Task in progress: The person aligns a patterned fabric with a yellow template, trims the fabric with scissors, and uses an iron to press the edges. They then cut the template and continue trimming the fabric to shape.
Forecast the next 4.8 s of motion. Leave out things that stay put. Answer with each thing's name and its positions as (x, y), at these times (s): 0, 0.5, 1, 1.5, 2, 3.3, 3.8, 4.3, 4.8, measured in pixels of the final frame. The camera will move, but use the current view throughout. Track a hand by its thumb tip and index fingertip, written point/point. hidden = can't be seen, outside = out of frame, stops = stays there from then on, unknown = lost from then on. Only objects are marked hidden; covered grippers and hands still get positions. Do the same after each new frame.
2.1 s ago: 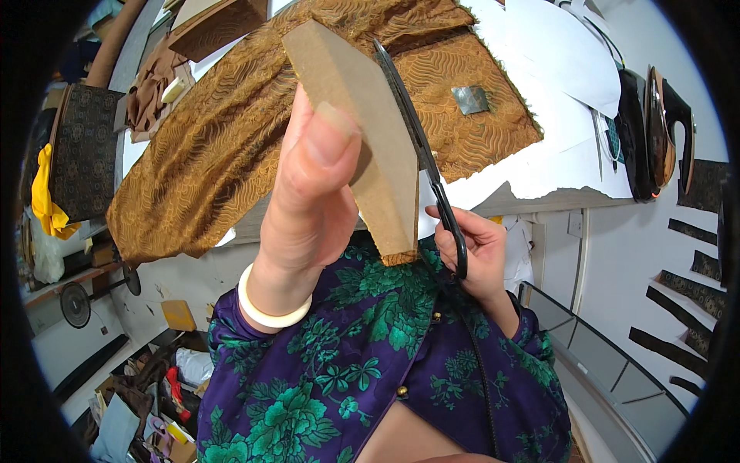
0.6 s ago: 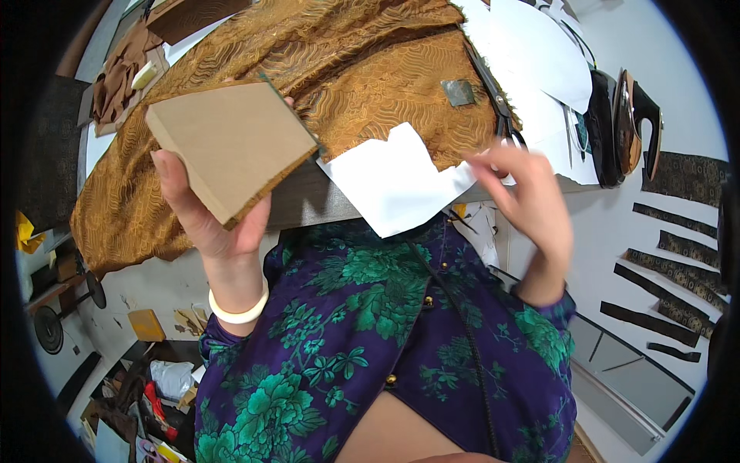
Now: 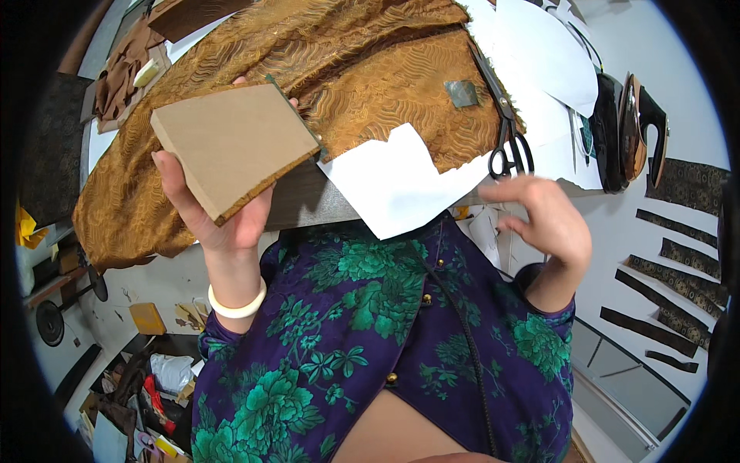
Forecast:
fabric-edged cardboard panel: (235, 147) (236, 144) (299, 120) (362, 122) (368, 126) (378, 158) (371, 213) (357, 225) (363, 229)
small gray metal square: (462, 94) (462, 94) (484, 115) hidden hidden hidden hidden hidden hidden
left hand: (146, 156)/(225, 84) (147, 156)/(220, 82) (196, 110)/(310, 52) (269, 118)/(326, 76) (308, 119)/(328, 77) (401, 206)/(405, 134) (337, 219)/(372, 148) (363, 227)/(361, 152) (360, 206)/(355, 192)
right hand: (503, 212)/(488, 190) (448, 227)/(455, 224) (487, 128)/(482, 110) (644, 166)/(652, 160) (607, 99)/(609, 82) (373, 176)/(403, 164) (355, 212)/(383, 169) (368, 194)/(369, 173) (378, 208)/(384, 184)

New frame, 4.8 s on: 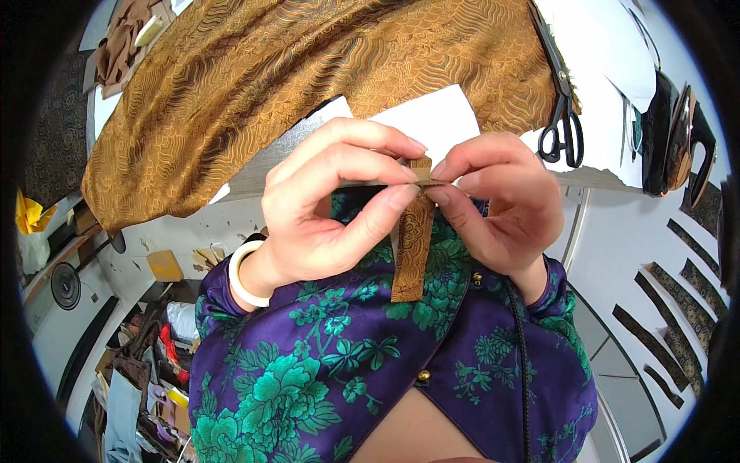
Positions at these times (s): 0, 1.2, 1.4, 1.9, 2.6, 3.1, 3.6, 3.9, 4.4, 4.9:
left hand: (408, 188)/(404, 173) (397, 175)/(393, 124) (400, 194)/(410, 142) (395, 190)/(406, 153) (405, 195)/(409, 168) (402, 194)/(406, 170) (398, 188)/(402, 177) (408, 189)/(407, 177) (400, 180)/(398, 173) (404, 173)/(401, 163)
right hand: (429, 193)/(444, 171) (432, 184)/(429, 157) (431, 186)/(432, 155) (425, 191)/(432, 152) (423, 198)/(433, 168) (421, 195)/(439, 179) (427, 190)/(439, 168) (424, 191)/(431, 172) (431, 180)/(436, 167) (438, 173)/(441, 153)

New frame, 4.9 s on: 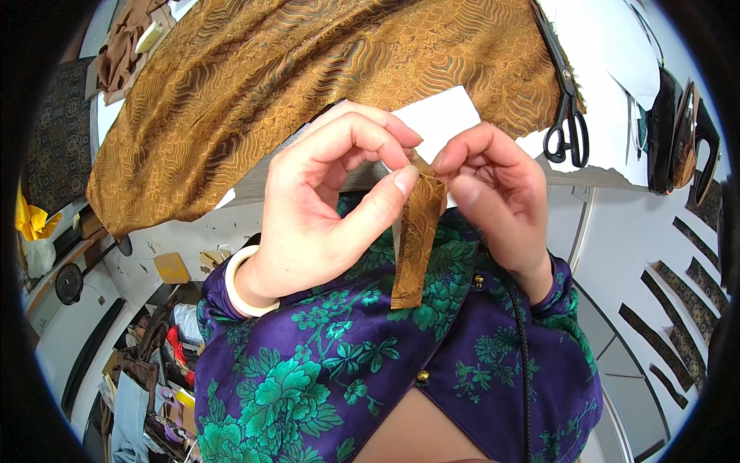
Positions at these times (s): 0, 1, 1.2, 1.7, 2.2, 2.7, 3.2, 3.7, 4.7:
fabric-edged cardboard panel: (414, 225) (416, 224) (415, 224) (413, 223) (413, 221) (413, 219) (413, 219) (419, 219) (367, 100)
left hand: (409, 179)/(406, 170) (406, 186)/(405, 180) (404, 187)/(403, 181) (407, 186)/(402, 178) (412, 178)/(404, 170) (415, 178)/(414, 164) (420, 191)/(456, 160) (414, 183)/(447, 170) (433, 120)/(445, 106)
right hand: (443, 179)/(446, 159) (436, 189)/(445, 169) (435, 187)/(443, 167) (432, 181)/(442, 170) (434, 177)/(440, 171) (437, 178)/(439, 167) (433, 178)/(456, 166) (437, 185)/(502, 196) unknown

